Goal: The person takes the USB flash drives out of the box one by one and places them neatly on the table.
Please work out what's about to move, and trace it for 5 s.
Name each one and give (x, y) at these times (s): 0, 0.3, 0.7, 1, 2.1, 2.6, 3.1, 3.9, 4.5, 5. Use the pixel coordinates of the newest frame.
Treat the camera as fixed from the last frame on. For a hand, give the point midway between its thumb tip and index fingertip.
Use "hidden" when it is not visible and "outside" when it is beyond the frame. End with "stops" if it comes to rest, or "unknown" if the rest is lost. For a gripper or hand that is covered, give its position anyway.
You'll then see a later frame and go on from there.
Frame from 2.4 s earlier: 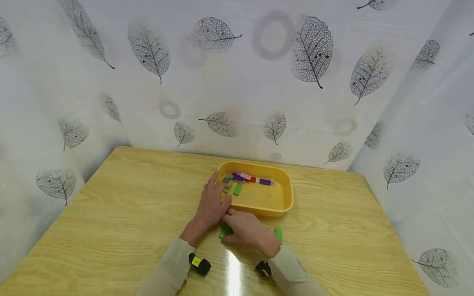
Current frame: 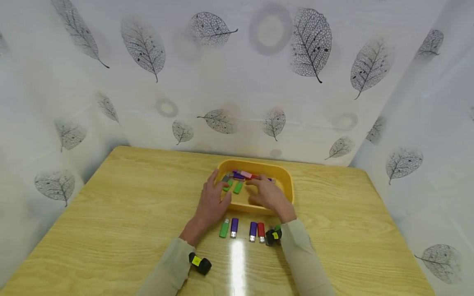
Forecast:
purple USB flash drive: (270, 180) (270, 180) hidden hidden (260, 188) (261, 189) stops
right hand: (246, 193) (245, 198) (252, 189) (256, 187) (261, 190) (259, 191) (253, 197) stops

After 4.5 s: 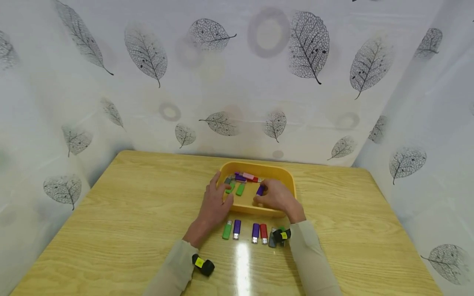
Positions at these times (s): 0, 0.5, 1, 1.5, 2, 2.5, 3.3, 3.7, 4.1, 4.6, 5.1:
purple USB flash drive: (260, 191) (261, 192) (263, 201) (263, 203) (259, 220) (255, 232) (248, 244) (243, 245) (243, 245) (243, 245) (245, 241)
right hand: (256, 197) (256, 196) (258, 204) (259, 206) (256, 225) (261, 241) (247, 249) (241, 247) (239, 241) (238, 241) (238, 230)

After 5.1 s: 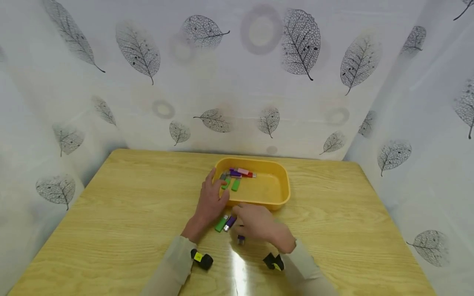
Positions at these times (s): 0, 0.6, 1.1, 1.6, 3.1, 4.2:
red USB flash drive: (249, 174) (249, 174) (247, 175) (246, 176) (252, 180) (251, 185)
right hand: (234, 224) (250, 187) (246, 183) (248, 184) (252, 185) (250, 191)

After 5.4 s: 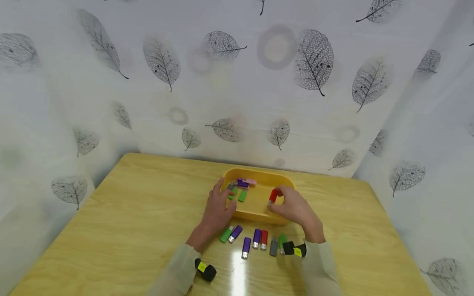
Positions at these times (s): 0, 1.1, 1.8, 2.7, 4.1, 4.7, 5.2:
red USB flash drive: (273, 197) (271, 207) (275, 210) (281, 211) (283, 208) stops
right hand: (271, 202) (268, 214) (273, 217) (280, 215) (282, 210) stops

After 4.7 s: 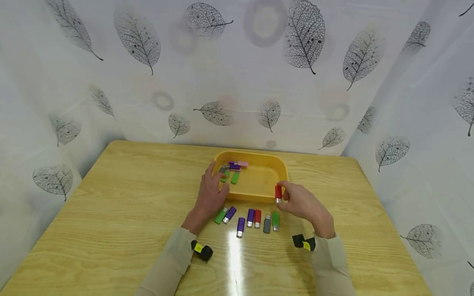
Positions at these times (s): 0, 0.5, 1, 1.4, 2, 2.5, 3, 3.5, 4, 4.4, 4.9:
red USB flash drive: (278, 193) (279, 193) (279, 194) (280, 194) (284, 195) (284, 195) (288, 193) (293, 202) (290, 205) (288, 206) (287, 207)
right hand: (278, 196) (278, 197) (278, 196) (279, 197) (282, 199) (283, 197) (287, 196) (293, 208) (289, 211) (287, 213) (285, 211)

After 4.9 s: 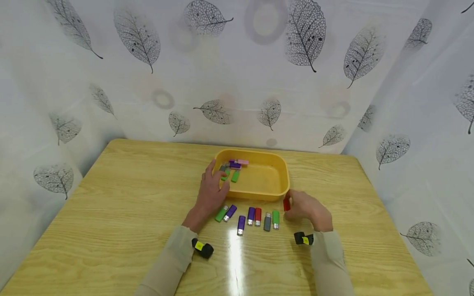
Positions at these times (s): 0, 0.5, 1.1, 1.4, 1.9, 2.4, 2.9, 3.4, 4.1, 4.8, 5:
right hand: (285, 209) (284, 208) (280, 205) (280, 205) (280, 204) (283, 197) (288, 193) (288, 187) (266, 186) (233, 176) (232, 176)

